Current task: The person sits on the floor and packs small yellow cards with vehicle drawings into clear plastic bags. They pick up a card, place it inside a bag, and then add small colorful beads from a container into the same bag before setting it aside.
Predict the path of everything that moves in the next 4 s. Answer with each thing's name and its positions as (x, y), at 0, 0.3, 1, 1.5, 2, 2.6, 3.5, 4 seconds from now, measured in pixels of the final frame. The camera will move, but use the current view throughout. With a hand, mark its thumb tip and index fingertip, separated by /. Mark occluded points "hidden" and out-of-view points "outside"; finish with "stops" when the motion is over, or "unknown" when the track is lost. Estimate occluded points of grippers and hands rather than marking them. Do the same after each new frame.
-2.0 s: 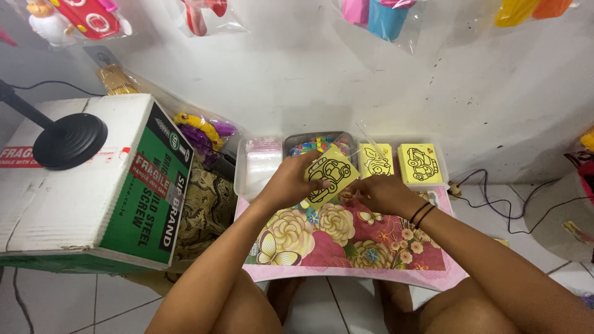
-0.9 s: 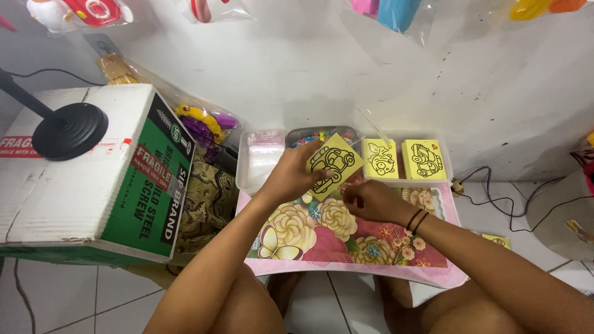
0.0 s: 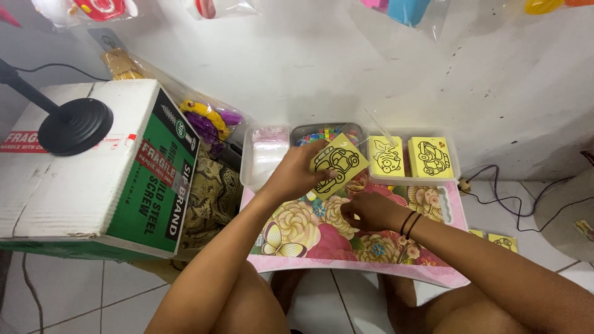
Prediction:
yellow card with car drawing: (338, 166) (338, 166) (338, 166) (338, 166) (338, 167) (336, 167) (344, 181) (352, 191)
clear plastic bag: (353, 154) (353, 154) (353, 154) (353, 155) (353, 155) (352, 155) (362, 169) (372, 179)
left hand: (333, 175)/(331, 150) (333, 176)/(330, 151) (333, 176)/(331, 151) (334, 177)/(331, 151) (332, 175)/(329, 151) (331, 176)/(329, 152) (336, 194)/(339, 167) (346, 201)/(351, 175)
right hand: (351, 220)/(352, 219) (355, 217)/(353, 218) (355, 219)/(356, 220) (353, 224)/(357, 222) (352, 228)/(360, 224) (350, 222)/(355, 221) (411, 147)/(409, 135) (416, 134)/(410, 132)

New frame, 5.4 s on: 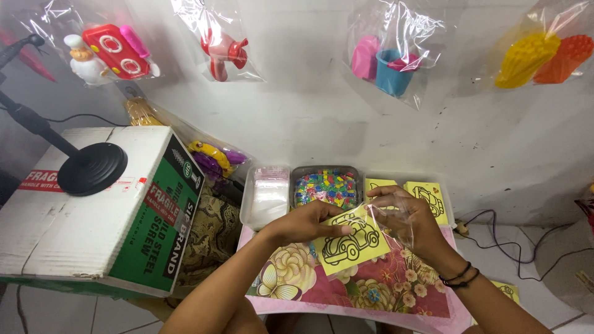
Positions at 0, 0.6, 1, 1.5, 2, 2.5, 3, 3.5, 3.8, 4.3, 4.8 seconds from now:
yellow card with car drawing: (351, 240) (348, 245) (350, 246) (348, 243) (353, 244) (351, 244) (349, 242) (350, 244) (350, 246) (349, 237) (343, 214)
clear plastic bag: (368, 233) (367, 238) (368, 238) (366, 235) (370, 236) (369, 236) (368, 233) (368, 236) (369, 237) (367, 227) (357, 202)
left hand: (347, 230)/(350, 231) (345, 231)/(348, 235) (346, 230)/(348, 235) (345, 227)/(346, 232) (349, 239)/(352, 237) (350, 236)/(353, 235) (349, 236)/(350, 235) (348, 238)/(352, 235) (348, 239)/(353, 233) (345, 231)/(349, 226) (339, 212)/(338, 208)
right hand: (371, 216)/(366, 207) (376, 222)/(373, 214) (380, 222)/(376, 218) (381, 226)/(380, 223) (379, 220)/(378, 215) (374, 222)/(372, 214) (377, 221)/(373, 213) (375, 227)/(370, 220) (374, 231)/(363, 225) (405, 199)/(375, 201) (380, 209)/(372, 198)

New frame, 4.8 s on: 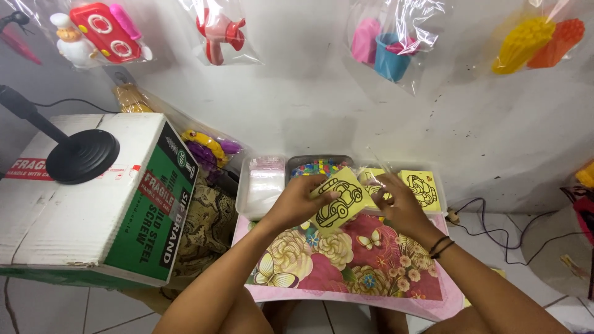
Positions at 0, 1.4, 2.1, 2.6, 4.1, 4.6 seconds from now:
yellow card with car drawing: (340, 200) (324, 178) (321, 180) (319, 181) (336, 219) (336, 223)
clear plastic bag: (354, 188) (332, 161) (331, 163) (330, 164) (355, 212) (353, 216)
small bunch of colorful beads: hidden hidden hidden (355, 168) (358, 217) (351, 223)
left hand: (335, 198)/(335, 195) (319, 170)/(318, 175) (320, 172)/(317, 178) (318, 173)/(315, 179) (337, 214)/(333, 214) (335, 217)/(334, 216)
right hand: (376, 196)/(368, 185) (325, 201)/(320, 196) (340, 179)/(331, 171) (358, 165)/(358, 161) (372, 212)/(376, 210) (363, 223)/(369, 192)

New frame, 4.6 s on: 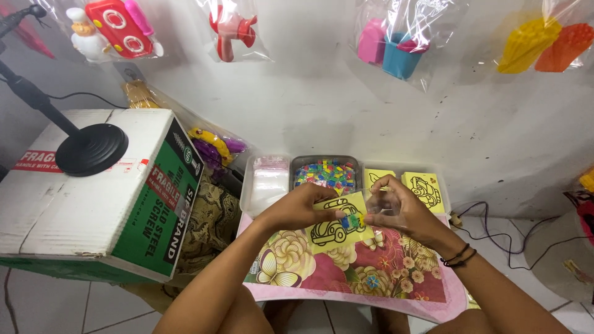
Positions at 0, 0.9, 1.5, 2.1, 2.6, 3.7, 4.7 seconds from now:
yellow card with car drawing: (338, 222) (343, 227) (343, 227) (345, 226) (346, 228) (343, 231) (357, 218)
clear plastic bag: (355, 215) (361, 222) (362, 222) (364, 222) (363, 225) (361, 227) (357, 205)
small bunch of colorful beads: (353, 222) (347, 232) (346, 233) (344, 235) (343, 235) (335, 240) (364, 230)
left hand: (338, 215)/(336, 214) (341, 223)/(343, 218) (341, 224)/(344, 217) (339, 228)/(349, 210) (337, 227)/(349, 208) (338, 229)/(349, 210) (340, 195)/(339, 181)
right hand: (365, 222)/(371, 192) (359, 232)/(365, 226) (361, 228)/(373, 232) (360, 228)/(376, 232) (359, 232)/(373, 235) (353, 231)/(359, 234) (378, 199)/(373, 185)

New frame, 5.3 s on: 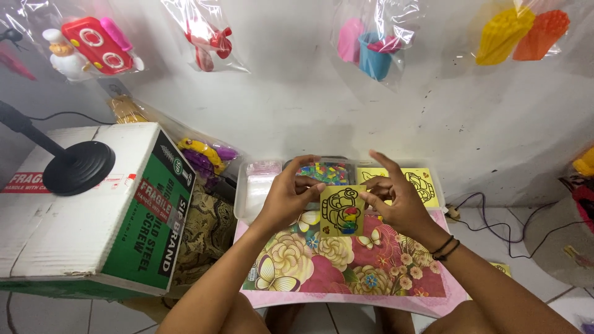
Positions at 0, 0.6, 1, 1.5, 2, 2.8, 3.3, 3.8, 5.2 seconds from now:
yellow card with car drawing: (343, 211) (343, 212) (343, 209) (345, 207) (344, 205) (344, 201) (356, 196) (356, 195) (351, 194)
clear plastic bag: (343, 200) (343, 202) (343, 199) (343, 195) (343, 195) (344, 199) (355, 196) (354, 194) (349, 193)
small bunch of colorful beads: (349, 221) (350, 222) (350, 219) (352, 216) (350, 214) (352, 205) (363, 208) stops
left hand: (322, 188)/(319, 160) (325, 190)/(317, 157) (318, 187)/(310, 148) (318, 190)/(325, 180) (318, 190)/(321, 180) (320, 189)/(323, 184) (326, 202)/(325, 155) (327, 204)/(330, 157) (331, 197)/(333, 183)
right hand: (365, 196)/(373, 151) (365, 196)/(380, 148) (367, 193)/(372, 158) (369, 190)/(364, 169) (367, 192)/(360, 177) (369, 190)/(366, 185) (383, 176)/(380, 171) (384, 175)/(381, 170) (368, 188)/(365, 159)

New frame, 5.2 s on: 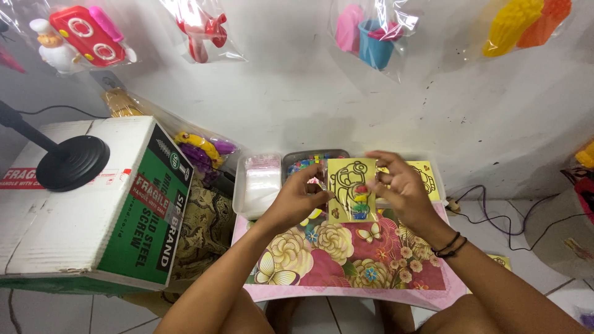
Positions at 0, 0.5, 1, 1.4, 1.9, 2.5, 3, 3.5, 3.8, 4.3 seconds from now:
left hand: (331, 193)/(333, 179) (331, 191)/(327, 179) (333, 200)/(331, 177) (334, 197)/(332, 174) (336, 203)/(332, 166) (335, 199)/(336, 165) (337, 204)/(336, 163) (338, 195)/(334, 166) (341, 195)/(333, 167) (342, 194)/(331, 172)
right hand: (369, 184)/(366, 154) (354, 217)/(347, 161) (353, 217)/(348, 161) (351, 216)/(348, 160) (344, 215)/(347, 160) (354, 219)/(350, 159) (354, 219)/(351, 158) (350, 222)/(348, 162) (354, 221)/(343, 160) (350, 221)/(341, 164)

